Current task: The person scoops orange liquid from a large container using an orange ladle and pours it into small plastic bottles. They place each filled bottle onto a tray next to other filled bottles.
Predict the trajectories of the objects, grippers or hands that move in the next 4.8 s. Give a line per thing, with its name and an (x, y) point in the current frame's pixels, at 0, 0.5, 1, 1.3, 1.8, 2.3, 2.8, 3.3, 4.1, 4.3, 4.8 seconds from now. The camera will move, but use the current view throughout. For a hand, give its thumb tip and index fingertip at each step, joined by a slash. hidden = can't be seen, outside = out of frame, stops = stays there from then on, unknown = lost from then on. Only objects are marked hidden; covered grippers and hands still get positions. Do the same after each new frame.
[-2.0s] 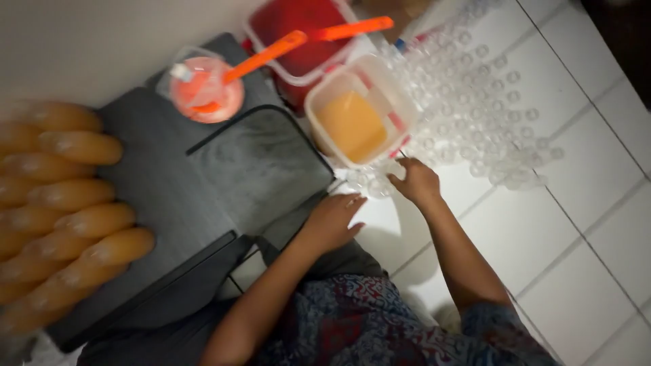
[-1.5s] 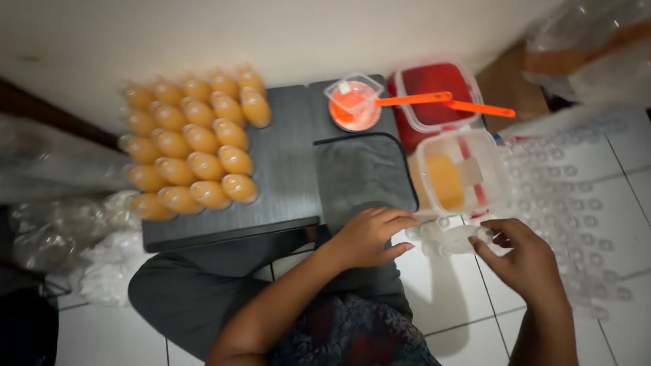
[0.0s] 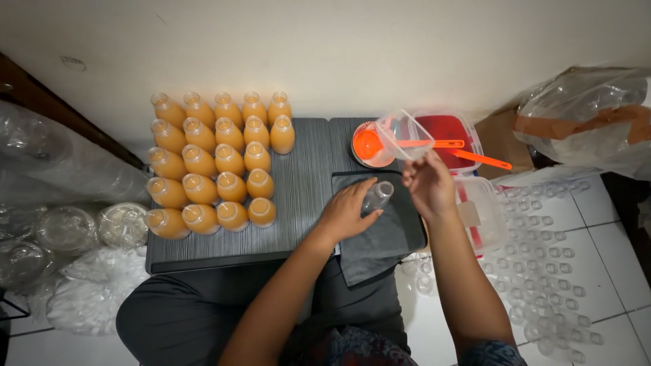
small clear plastic bottle: (375, 198) (378, 199) (380, 199) (379, 200) (378, 201) (379, 204) (384, 203) (383, 210) stops
clear square plastic funnel: (405, 136) (409, 173) (396, 185) (400, 186) (399, 187) (402, 191) (403, 190) (401, 201) (405, 200) stops
orange plastic ladle: (407, 144) (407, 144) (407, 144) (407, 144) (410, 150) (490, 191) (481, 217) (452, 210) (469, 214) (471, 223) (502, 228)
left hand: (379, 214)/(376, 178) (382, 215)/(379, 181) (382, 216)/(378, 185) (383, 218)/(377, 185) (380, 219)/(376, 185) (387, 223)/(382, 190) (397, 222)/(382, 189) (390, 224)/(388, 194) stops
right hand: (430, 154)/(421, 162) (436, 187)/(423, 190) (427, 172)/(412, 185) (451, 158)/(434, 167) (418, 143)/(408, 142) (507, 196)/(490, 188) (475, 216)/(469, 214) (447, 216)/(443, 211) (468, 218)/(455, 212) (469, 227)/(459, 219) (505, 241)/(491, 226)

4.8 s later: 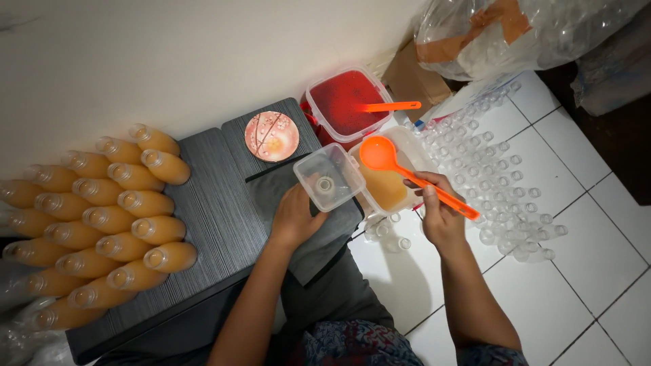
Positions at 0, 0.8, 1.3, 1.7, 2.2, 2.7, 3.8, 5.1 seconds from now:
orange plastic ladle: (413, 177) (391, 185) (377, 197) (372, 202) (372, 203) (372, 207) (386, 162) (397, 174)
right hand: (427, 184)/(414, 173) (411, 196)/(395, 179) (398, 213)/(383, 194) (388, 221)/(376, 200) (387, 231)/(375, 208) (385, 241)/(374, 216) (380, 165)/(381, 163) (412, 178)/(398, 172)

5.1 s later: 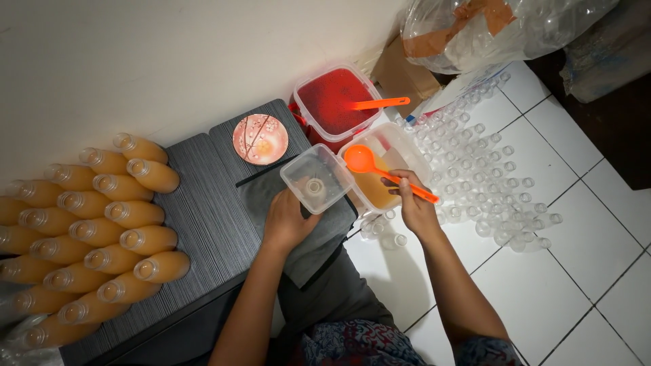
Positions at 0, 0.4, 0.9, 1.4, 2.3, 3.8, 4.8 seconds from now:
orange plastic ladle: (388, 175) (404, 172) (382, 183) (361, 193) (362, 201) (365, 162) (391, 168)
right hand: (403, 177)/(389, 172) (425, 181)/(407, 168) (412, 205)/(389, 181) (388, 222)/(370, 197) (378, 231)/(365, 211) (364, 167)/(361, 165) (402, 168)/(392, 161)

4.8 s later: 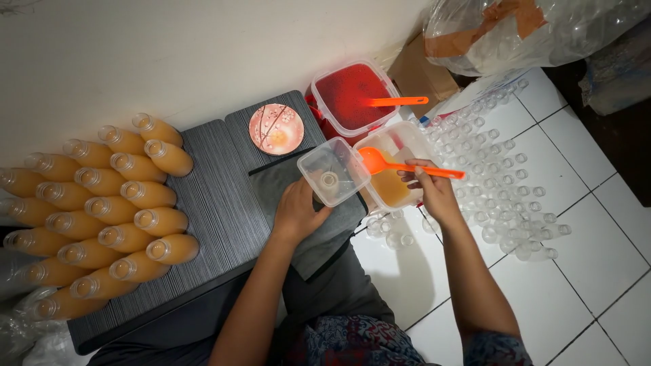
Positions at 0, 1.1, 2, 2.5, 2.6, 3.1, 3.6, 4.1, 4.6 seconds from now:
orange plastic ladle: (407, 168) (429, 167) (392, 183) (394, 189) (388, 193) (382, 211) (405, 198) (399, 159) (376, 160)
right hand: (418, 168)/(408, 161) (458, 180)/(436, 161) (416, 203)/(402, 181) (417, 212)/(404, 187) (407, 218)/(396, 195) (395, 236)/(383, 224) (419, 230)/(408, 214) (403, 160)/(399, 154) (370, 167)/(369, 164)

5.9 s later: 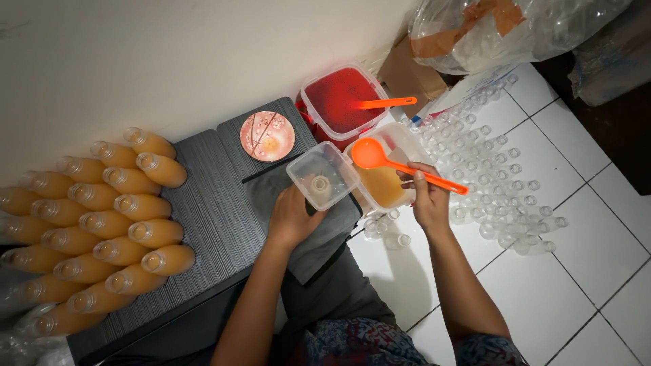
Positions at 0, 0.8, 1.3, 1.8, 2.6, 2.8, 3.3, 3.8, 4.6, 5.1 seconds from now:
orange plastic ladle: (405, 170) (413, 170) (386, 187) (381, 194) (368, 208) (371, 212) (378, 208) (397, 162) (372, 164) (386, 170)
right hand: (420, 172)/(409, 164) (438, 180)/(421, 162) (403, 201)/(392, 182) (399, 210)/(387, 191) (380, 228)/(370, 212) (380, 233)/(370, 220) (390, 230)/(381, 225) (397, 161)/(396, 156) (364, 169)/(363, 168) (385, 172)/(382, 165)

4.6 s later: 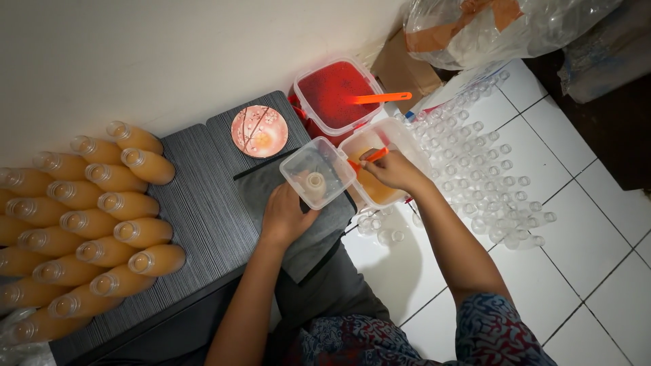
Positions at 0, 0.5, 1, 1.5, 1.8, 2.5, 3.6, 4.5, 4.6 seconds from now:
orange plastic ladle: (369, 160) (385, 165) (393, 171) (417, 163) (411, 168) (379, 184) (369, 204) (383, 152) (379, 150)
right hand: (362, 165)/(360, 163) (383, 167)/(380, 160) (399, 175)/(396, 168) (426, 168)/(422, 159) (421, 175)/(416, 161) (388, 196)/(382, 183) (378, 219)/(370, 219) (383, 152)/(387, 150) (380, 151)/(384, 150)

